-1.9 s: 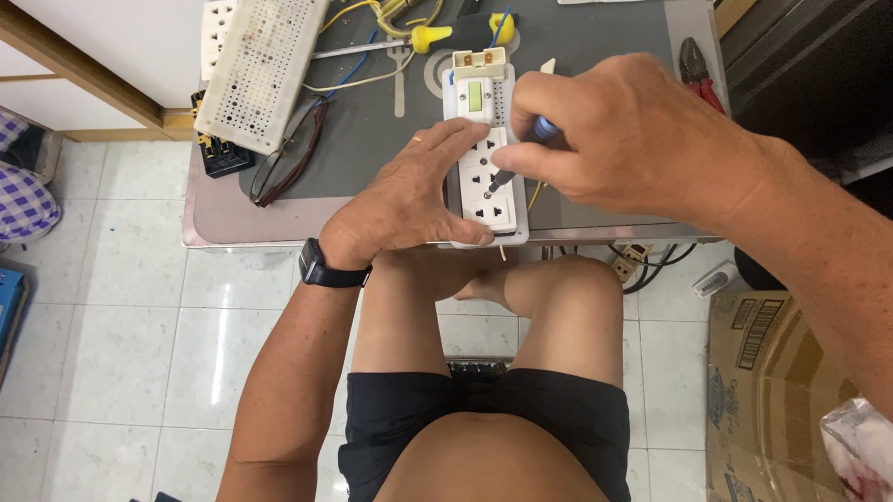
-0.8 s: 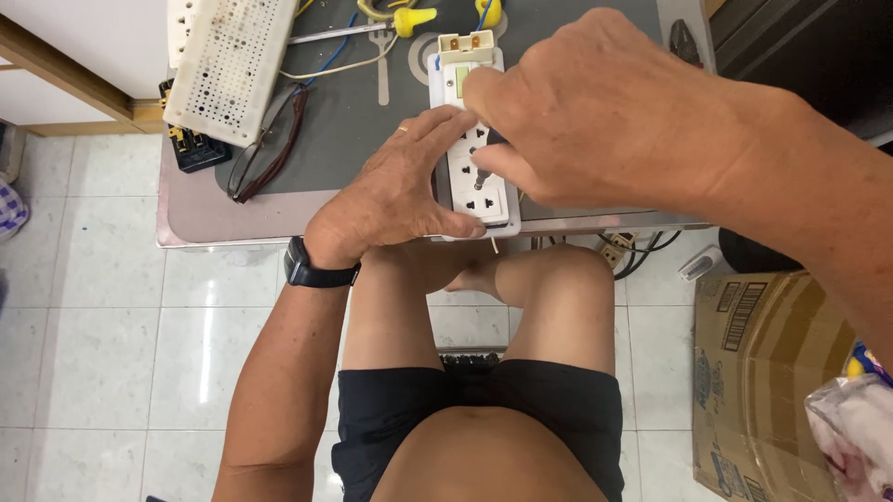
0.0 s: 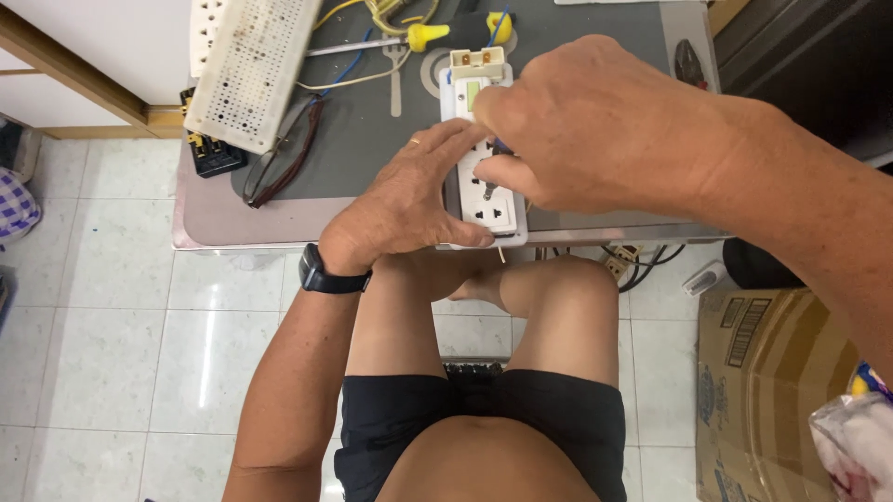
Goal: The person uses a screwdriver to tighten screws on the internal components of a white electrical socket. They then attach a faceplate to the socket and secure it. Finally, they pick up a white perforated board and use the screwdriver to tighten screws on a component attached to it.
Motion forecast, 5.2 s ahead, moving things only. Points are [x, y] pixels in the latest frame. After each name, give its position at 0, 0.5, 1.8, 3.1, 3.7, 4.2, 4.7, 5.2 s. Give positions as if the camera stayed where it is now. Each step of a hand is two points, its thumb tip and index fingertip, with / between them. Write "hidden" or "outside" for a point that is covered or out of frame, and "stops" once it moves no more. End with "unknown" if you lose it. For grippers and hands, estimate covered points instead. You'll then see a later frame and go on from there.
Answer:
blue-capped screwdriver: [495, 167] [523, 129] [658, 113] stops
left hand: [491, 243]/[498, 131] [488, 244]/[480, 126] [553, 111]/[548, 122] [492, 65]/[507, 34] [492, 64]/[504, 37] [489, 67]/[495, 42] [486, 66]/[490, 41] [481, 53]/[482, 28]
right hand: [485, 161]/[539, 134] [510, 136]/[561, 116] [670, 134]/[662, 120] stops

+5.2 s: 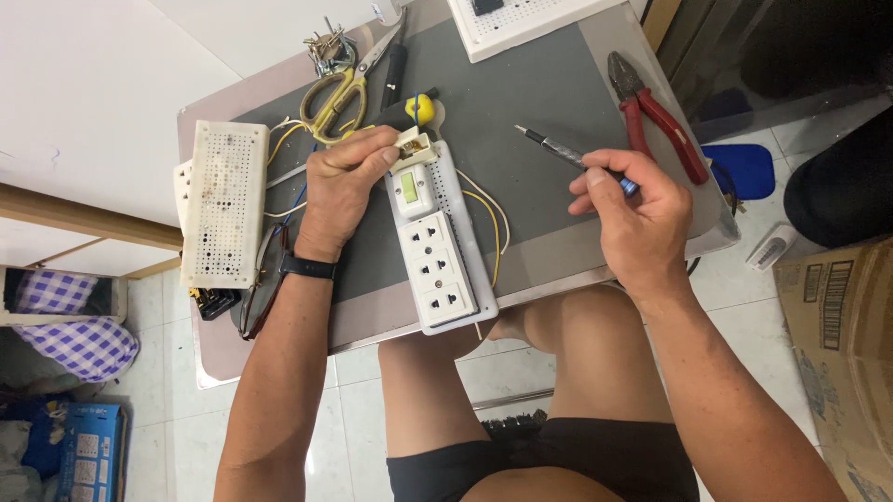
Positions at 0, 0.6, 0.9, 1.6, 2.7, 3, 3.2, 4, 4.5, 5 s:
blue-capped screwdriver: [576, 159] [576, 158] [575, 158] [573, 160] [604, 389] [551, 404] [554, 402] [550, 386] [571, 358] [575, 372]
white socket and switch panel: [437, 238] [437, 238] [437, 238] [437, 238] [427, 195] [574, 138] [597, 114] stops
cream fuse cover: [405, 138] [409, 144] [409, 146] [407, 150] [389, 81] [548, 32] [564, 14] [551, 20] stops
white perforated board: [225, 205] [225, 205] [225, 205] [225, 205] [225, 205] [225, 205] [225, 205] [225, 205] [225, 205] [227, 177]
left hand: [397, 149]/[390, 127] [407, 159]/[399, 136] [405, 161]/[401, 139] [363, 162]/[380, 137] [455, 313]/[411, 180] [590, 240]/[572, 109] [613, 204]/[589, 85] [608, 204]/[588, 114] [302, 264]/[269, 236] [254, 221]/[185, 176]
right hand: [597, 174]/[584, 166] [597, 172]/[585, 164] [597, 174]/[584, 166] [596, 176]/[584, 166] [644, 380]/[622, 376] [573, 400]/[557, 402] [577, 400]/[561, 399] [567, 392]/[557, 388] [600, 363]/[585, 354] [612, 364]/[591, 366]

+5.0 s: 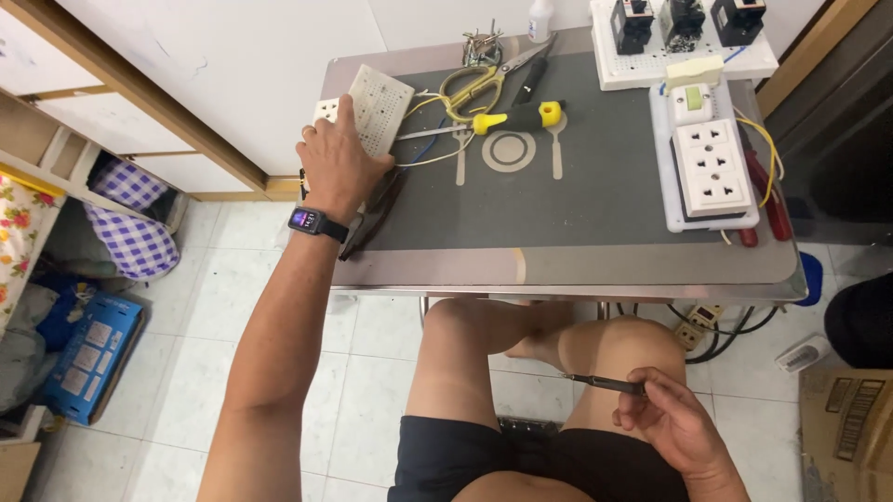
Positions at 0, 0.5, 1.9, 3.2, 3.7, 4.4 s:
blue-capped screwdriver: [611, 383] [603, 387] [660, 433] [655, 427] [673, 341] [492, 169]
white perforated board: [371, 117] [396, 79] [525, 227] [532, 232] stops
fuse holder with blue and white wires: hidden hidden [346, 165] [357, 142] [394, 136] [452, 170]
left hand: [381, 159]/[347, 103] [406, 141]/[381, 58] [529, 314]/[514, 279] [346, 160]/[349, 172] [374, 151]/[353, 109] [433, 168]/[422, 159]
right hand: [651, 384]/[629, 382] [646, 388]/[626, 382] [659, 376]/[645, 410] [663, 378]/[648, 407] [636, 338]/[623, 329] [468, 195]/[475, 194]

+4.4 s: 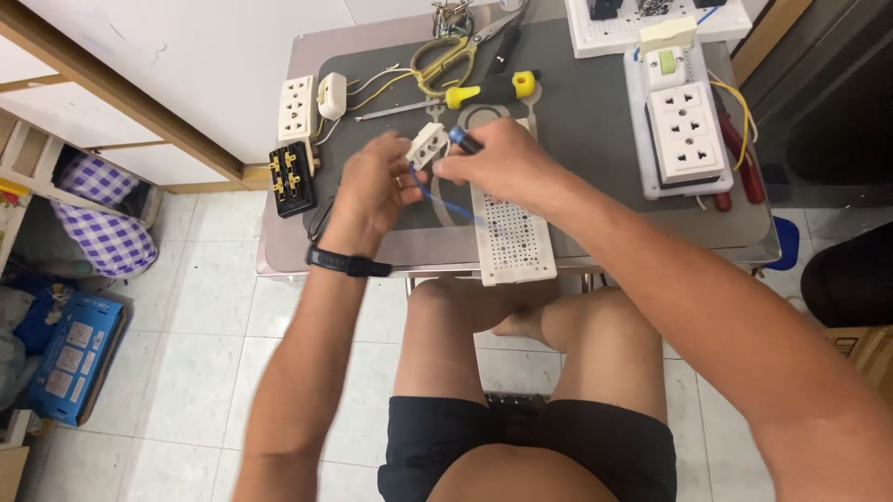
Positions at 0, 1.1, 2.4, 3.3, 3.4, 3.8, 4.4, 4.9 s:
blue-capped screwdriver: [467, 142] [554, 144] [614, 48] [564, 86] [552, 91] [568, 199] [553, 162] [570, 91]
fuse holder with blue and white wires: [427, 145] [455, 106] [565, 40] [521, 88] [508, 94] [487, 69] [473, 65] [462, 49]
left hand: [408, 144]/[397, 136] [451, 96]/[444, 57] [471, 109]/[440, 135] [504, 124]/[504, 23] [518, 128]/[525, 48] [492, 86]/[502, 51] [474, 77]/[485, 47] [464, 61]/[473, 28]
right hand: [443, 169]/[451, 168] [501, 46]/[475, 81] [554, 61]/[581, 91] [518, 110]/[572, 119] [516, 113]/[566, 120] [555, 214]/[551, 180] [550, 165]/[561, 172] [544, 102]/[545, 123]

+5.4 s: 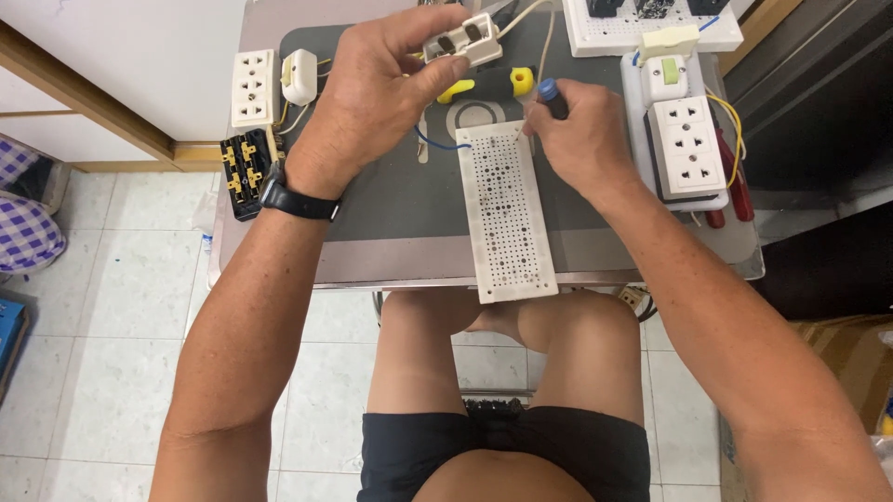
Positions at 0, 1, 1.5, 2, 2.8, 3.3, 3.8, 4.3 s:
blue-capped screwdriver: [554, 99] [591, 319] [564, 327] [598, 368] [628, 401] [639, 415] [631, 412] [609, 478]
white perforated board: [507, 212] [504, 214] [519, 207] [524, 252] [525, 288] [540, 306] [540, 297] [539, 349]
fuse holder with blue and white wires: [462, 43] [496, 73] [476, 87] [513, 78] [586, 218] [579, 291] [572, 286] [505, 300]
left hand: [467, 59]/[478, 18] [481, 97]/[494, 74] [501, 106]/[503, 88] [563, 78]/[556, 20] [620, 260]/[653, 216] [625, 291]/[659, 233] [631, 290]/[632, 259] [543, 344]/[553, 325]
right hand: [530, 107]/[532, 128] [549, 273]/[536, 305] [539, 290]/[517, 282] [564, 346]/[581, 396] [580, 392]/[567, 408] [591, 403]/[579, 423] [588, 398]/[577, 414] [563, 453]/[586, 474]

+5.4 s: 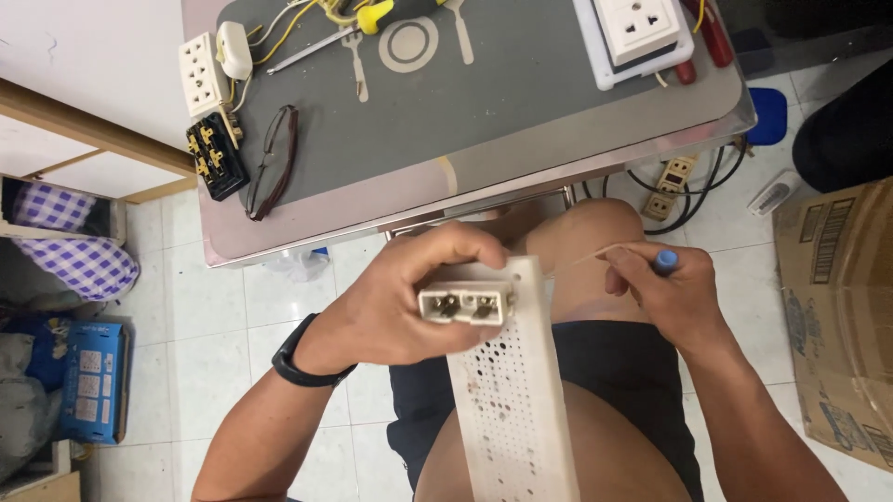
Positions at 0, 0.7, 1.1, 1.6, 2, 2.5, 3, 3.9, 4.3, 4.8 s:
blue-capped screwdriver: [663, 264] [617, 306] [595, 312] [584, 318] [591, 316] [594, 316] [590, 310] [554, 199] [545, 181] [541, 179]
white perforated board: [511, 397] [537, 324] [526, 336] [513, 316] [511, 309] [513, 313] [514, 307] [484, 230] [478, 213] [443, 216]
fuse holder with blue and white wires: [462, 304] [525, 256] [526, 257] [504, 270] [486, 261] [486, 268] [482, 257] [459, 145] [459, 123] [429, 117]
left hand: [493, 332]/[496, 268] [508, 296]/[495, 203] [487, 301]/[503, 258] [439, 301]/[425, 224] [472, 270]/[464, 238] [467, 275]/[466, 245] [471, 268]/[464, 240] [450, 172]/[441, 128] [436, 168]/[389, 101] [412, 180]/[377, 136]
right hand: [612, 249]/[598, 268] [560, 325]/[540, 315] [546, 329]/[522, 321] [531, 325]/[517, 317] [537, 320]/[535, 319] [539, 323]/[531, 310] [536, 317]/[527, 304] [492, 204]/[487, 178] [488, 180]/[487, 163] [493, 142]/[486, 150]

